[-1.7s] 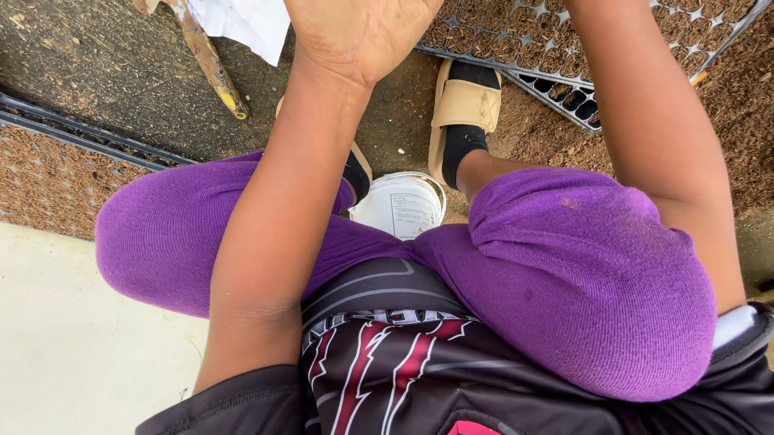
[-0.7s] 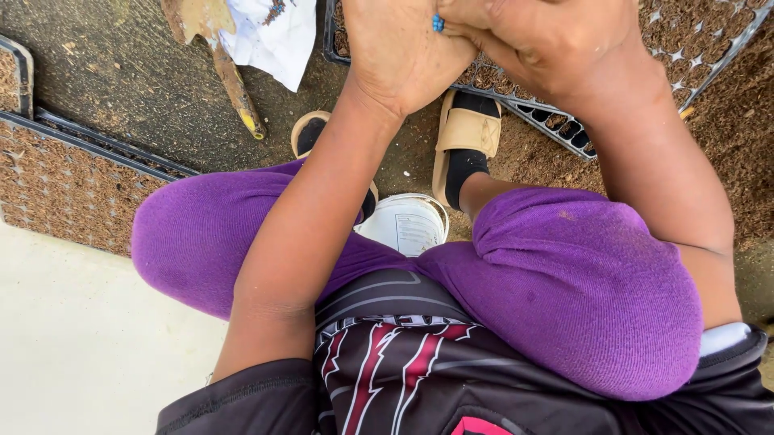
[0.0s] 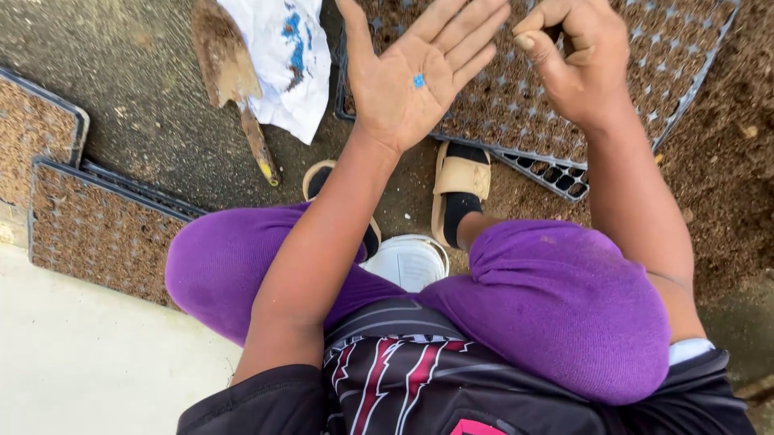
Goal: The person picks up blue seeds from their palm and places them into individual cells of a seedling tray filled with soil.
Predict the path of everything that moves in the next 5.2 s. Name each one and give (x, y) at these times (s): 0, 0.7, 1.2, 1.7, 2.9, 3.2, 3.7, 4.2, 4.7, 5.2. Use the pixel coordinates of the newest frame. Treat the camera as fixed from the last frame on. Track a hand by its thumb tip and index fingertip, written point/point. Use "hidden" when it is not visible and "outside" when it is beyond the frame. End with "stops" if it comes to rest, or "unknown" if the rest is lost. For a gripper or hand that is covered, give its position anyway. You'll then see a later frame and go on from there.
small bunch of blue seeds: (418, 82) (407, 73) (406, 79) (405, 79) (489, 126) (510, 138) (495, 102) (489, 101) stops
right hand: (523, 35)/(530, 35) (494, 60)/(497, 60) (485, 61)/(491, 58) (475, 61)/(481, 52) (547, 70)/(546, 64) (600, 118)/(609, 113) (515, 105)/(519, 99) (520, 99)/(521, 97) (527, 104)/(525, 99) (511, 115)/(519, 106)

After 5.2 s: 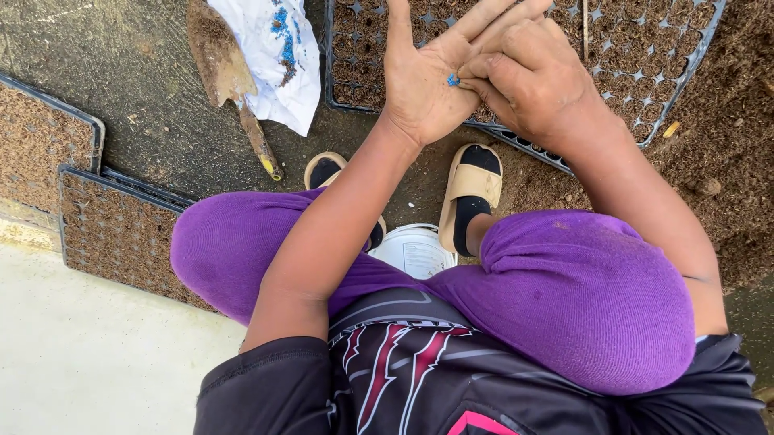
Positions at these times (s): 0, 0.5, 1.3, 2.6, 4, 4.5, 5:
small bunch of blue seeds: (452, 81) (410, 49) (414, 51) (421, 53) (421, 46) hidden hidden
right hand: (473, 87)/(475, 76) (491, 40)/(499, 39) (465, 67)/(457, 56) (454, 75)/(449, 58) (466, 73)/(464, 59) (608, 129)/(612, 123) (597, 205)/(602, 198)

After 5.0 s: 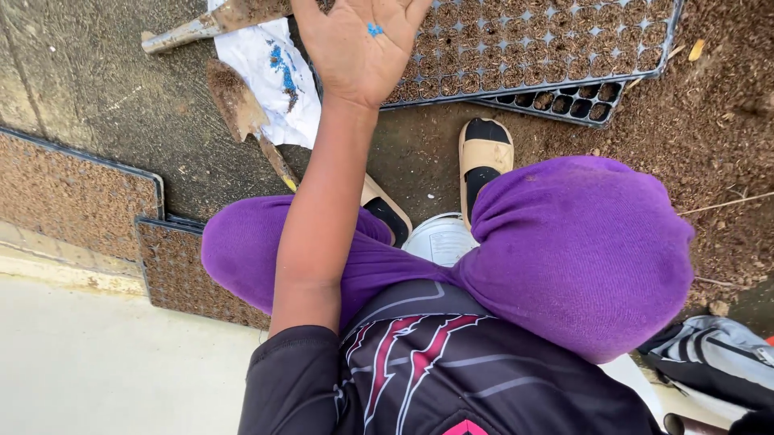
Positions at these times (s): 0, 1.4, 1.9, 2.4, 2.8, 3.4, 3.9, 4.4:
small bunch of blue seeds: hidden (401, 32) (381, 59) (379, 75) (391, 92) (405, 93) (371, 82) (365, 83)
right hand: (573, 139)/(577, 130) (513, 86)/(514, 75) (521, 75)/(522, 62) (505, 80)/(507, 67) (426, 95)/(425, 85) (425, 95)/(422, 87) (456, 76)/(459, 74) (446, 97)/(449, 95)

